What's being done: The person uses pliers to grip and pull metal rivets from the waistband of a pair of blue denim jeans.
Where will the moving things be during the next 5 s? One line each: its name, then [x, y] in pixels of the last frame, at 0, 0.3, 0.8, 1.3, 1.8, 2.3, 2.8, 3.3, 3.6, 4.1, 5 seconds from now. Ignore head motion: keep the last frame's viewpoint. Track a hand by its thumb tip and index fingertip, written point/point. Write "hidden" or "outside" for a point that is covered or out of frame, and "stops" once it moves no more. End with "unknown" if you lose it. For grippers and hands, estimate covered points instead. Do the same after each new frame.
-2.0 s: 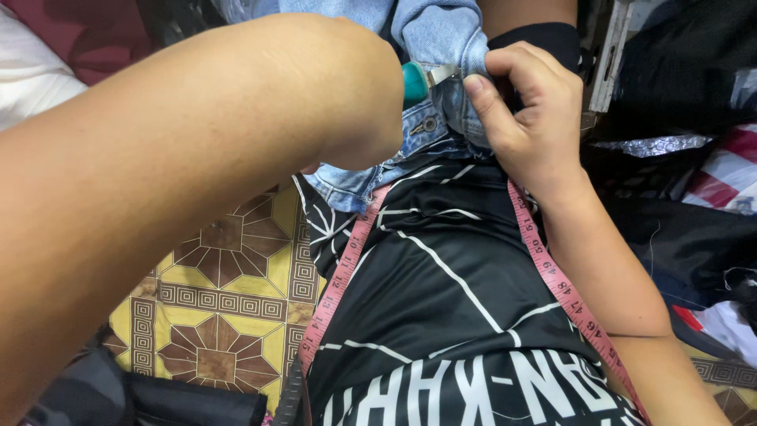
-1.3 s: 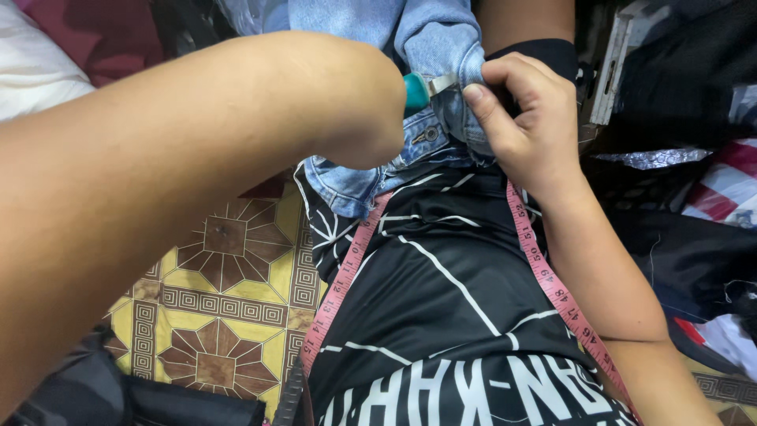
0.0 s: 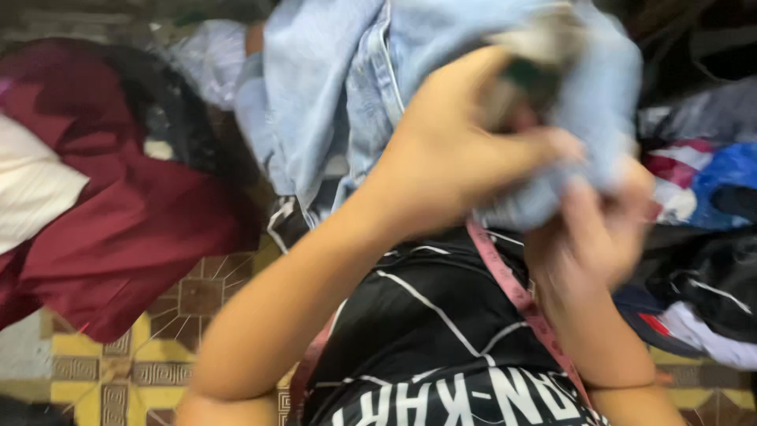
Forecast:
teal-handled pliers: [532, 73] [590, 154] [341, 246] [361, 257] [357, 252] [354, 252] [352, 251] [348, 245] [348, 241] [346, 236] [355, 237]
blue denim jeans: [402, 77] [405, 120] [391, 126] [368, 109] [365, 110] [366, 109] [368, 115] [369, 112] [368, 113] [370, 114] [372, 121]
left hand: [579, 144]/[557, 85] [540, 206]/[547, 187] [363, 262]/[371, 248] [367, 290]/[380, 290] [365, 277]/[380, 284] [367, 271]/[372, 282] [370, 275]/[359, 287] [358, 271]/[363, 280] [355, 272]/[358, 278] [350, 265]/[342, 285] [366, 272]/[367, 276]
right hand: [557, 182]/[590, 169] [602, 210]/[557, 204] [443, 226]/[447, 189] [414, 170]/[439, 135] [409, 175]/[438, 138] [408, 177]/[438, 139] [409, 177]/[439, 144] [406, 177]/[434, 143] [405, 179]/[434, 144] [407, 181]/[435, 147] [408, 187]/[433, 158]

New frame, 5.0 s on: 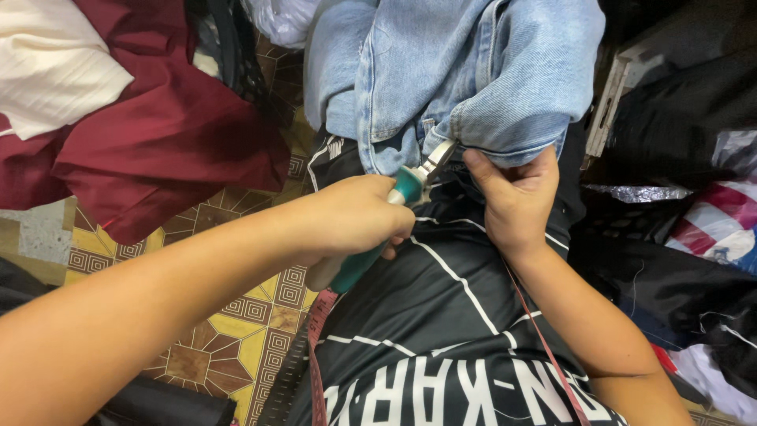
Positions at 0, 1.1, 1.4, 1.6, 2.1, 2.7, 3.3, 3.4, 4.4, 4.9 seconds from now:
teal-handled pliers: [405, 191] [362, 196] [371, 218] [391, 207] [407, 203] [400, 180] [403, 184] [406, 182] [408, 221] [463, 143]
blue denim jeans: [450, 71] [453, 74] [451, 74] [450, 70] [451, 72] [450, 67] [451, 62] [452, 62] [460, 71] [494, 62]
left hand: [409, 228]/[406, 234] [392, 197]/[396, 202] [402, 236]/[414, 225] [418, 227]/[427, 224] [420, 239]/[412, 277] [403, 217]/[378, 236] [413, 212]/[386, 222] [416, 210]/[390, 221] [432, 243]/[447, 233] [425, 137]/[455, 73]
right hand: [468, 152]/[505, 126] [485, 157]/[525, 124] [489, 151]/[527, 121] [485, 146]/[527, 113] [475, 147]/[517, 118] [467, 150]/[506, 120] [467, 150]/[505, 123] [468, 149]/[507, 123] [530, 152]/[541, 128] [548, 166]/[577, 137]

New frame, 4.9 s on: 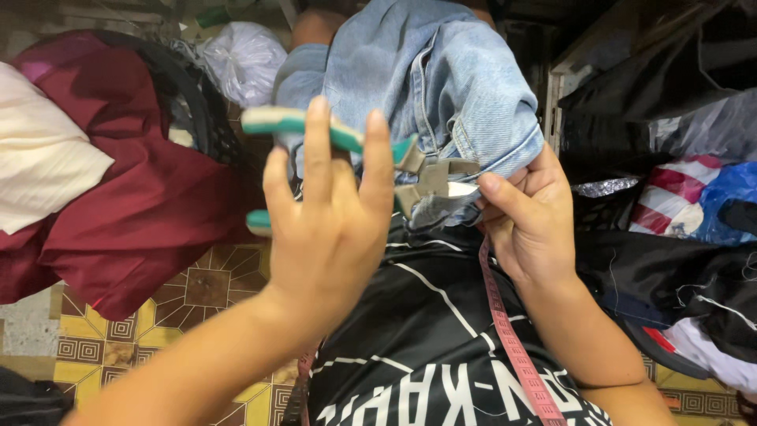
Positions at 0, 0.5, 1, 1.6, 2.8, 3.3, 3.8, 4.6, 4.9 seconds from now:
teal-handled pliers: [396, 169] [367, 136] [386, 149] [450, 154] [408, 246] [379, 271] [375, 259] [374, 253] [375, 253]
blue denim jeans: [420, 101] [431, 103] [430, 96] [441, 94] [419, 112] [403, 112] [399, 111] [403, 120] [401, 120]
left hand: [365, 170]/[378, 117] [380, 135]/[387, 112] [400, 128]/[410, 112] [426, 139]/[433, 118] [407, 283]/[428, 252] [360, 322]/[369, 311] [372, 302]/[362, 306] [360, 286]/[372, 316] [371, 278]/[367, 297]
right hand: [481, 177]/[503, 149] [489, 185]/[504, 153] [499, 187]/[496, 149] [520, 183]/[531, 156] [470, 195]/[477, 172] [449, 208]/[448, 190] [439, 203]/[447, 198] [439, 206]/[447, 203] [439, 211]/[448, 208]

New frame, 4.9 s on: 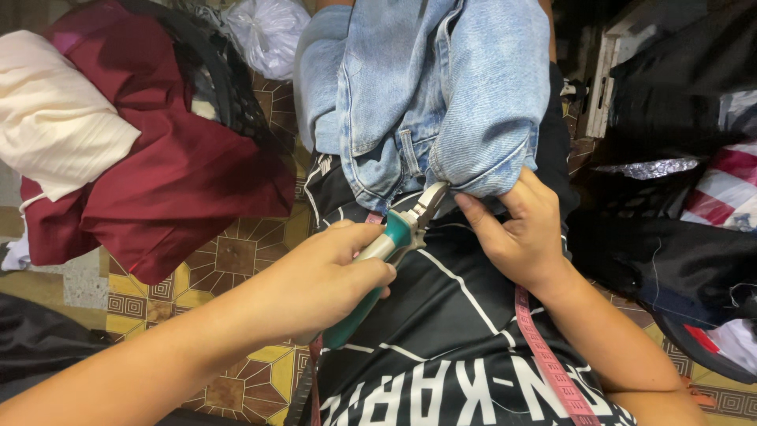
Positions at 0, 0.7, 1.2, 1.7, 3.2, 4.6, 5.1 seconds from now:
teal-handled pliers: [390, 241] [408, 250] [410, 252] [409, 236] [460, 158] [454, 153] [448, 204]
blue denim jeans: [426, 95] [431, 104] [429, 106] [432, 94] [438, 65] [438, 77] [420, 81]
left hand: [385, 269]/[381, 287] [409, 280]/[395, 279] [421, 271]/[409, 258] [421, 252]/[409, 239] [459, 201]/[444, 174] [457, 190]/[451, 161] [424, 244]/[417, 214]
right hand: [464, 196]/[474, 194] [462, 207]/[467, 204] [462, 209]/[465, 205] [458, 209]/[462, 196] [429, 152]/[425, 136] [408, 159]/[418, 139] [507, 163]/[495, 126]

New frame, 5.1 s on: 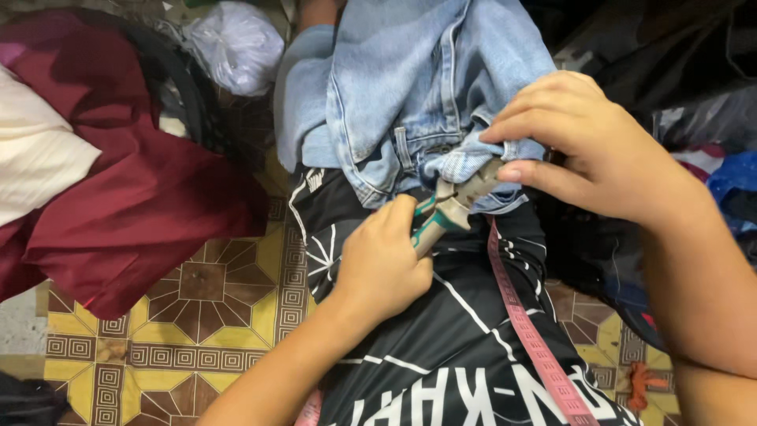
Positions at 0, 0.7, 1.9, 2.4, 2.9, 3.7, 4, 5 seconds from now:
teal-handled pliers: [439, 217] [470, 206] [441, 225] [413, 188] [402, 185] [404, 194] [418, 202] [352, 154]
blue denim jeans: [414, 101] [413, 95] [421, 95] [424, 92] [425, 89] [421, 96] stops
left hand: [418, 257]/[409, 228] [461, 268]/[462, 252] [433, 294]/[457, 268] [396, 214]/[374, 166] [369, 198]/[353, 161] [388, 217]/[367, 221] [403, 245]/[401, 210] [374, 216]/[384, 182]
right hand: [501, 176]/[487, 142] [526, 75]/[516, 121] [565, 88]/[526, 130] [549, 80]/[529, 137] [534, 108]/[506, 148] [506, 132]/[500, 156] [490, 125]/[491, 149] [582, 78]/[562, 135]

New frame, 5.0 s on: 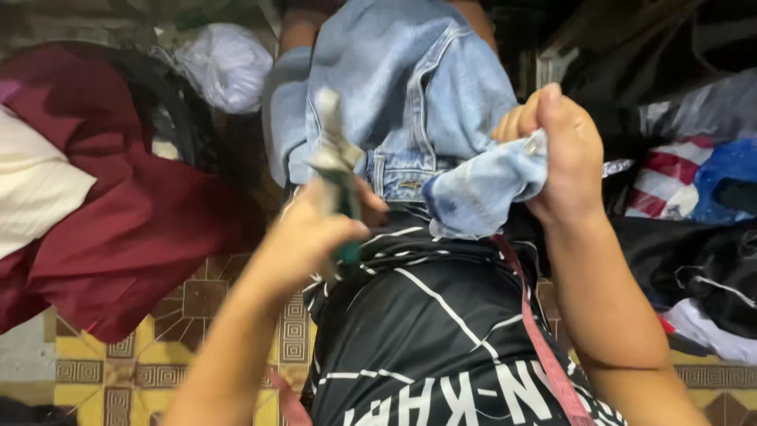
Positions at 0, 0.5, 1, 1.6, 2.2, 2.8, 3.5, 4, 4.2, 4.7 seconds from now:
teal-handled pliers: [335, 172] [395, 206] [480, 120] [562, 41] [478, 267] [300, 222] [368, 204] [301, 186] [315, 179] [328, 206]
blue denim jeans: [396, 112] [408, 110] [398, 93] [404, 106] [405, 135] [396, 135] [388, 139] [396, 131] [399, 126] [389, 135]
left hand: [359, 231]/[368, 197] [442, 224]/[428, 172] [465, 176]/[478, 109] [511, 119]/[564, 26] [429, 287]/[443, 224] [333, 187]/[336, 145] [318, 255]/[352, 176] [285, 175]/[320, 138] [298, 163]/[346, 128] [305, 199]/[336, 161]
right hand: [549, 90]/[536, 144] [560, 127]/[519, 157] [541, 221]/[551, 215] [587, 229]/[577, 229] [517, 186]/[508, 176] [460, 187]/[445, 179] [476, 184]/[460, 181] [486, 190]/[466, 183] [485, 192]/[468, 183] [488, 193]/[472, 188]

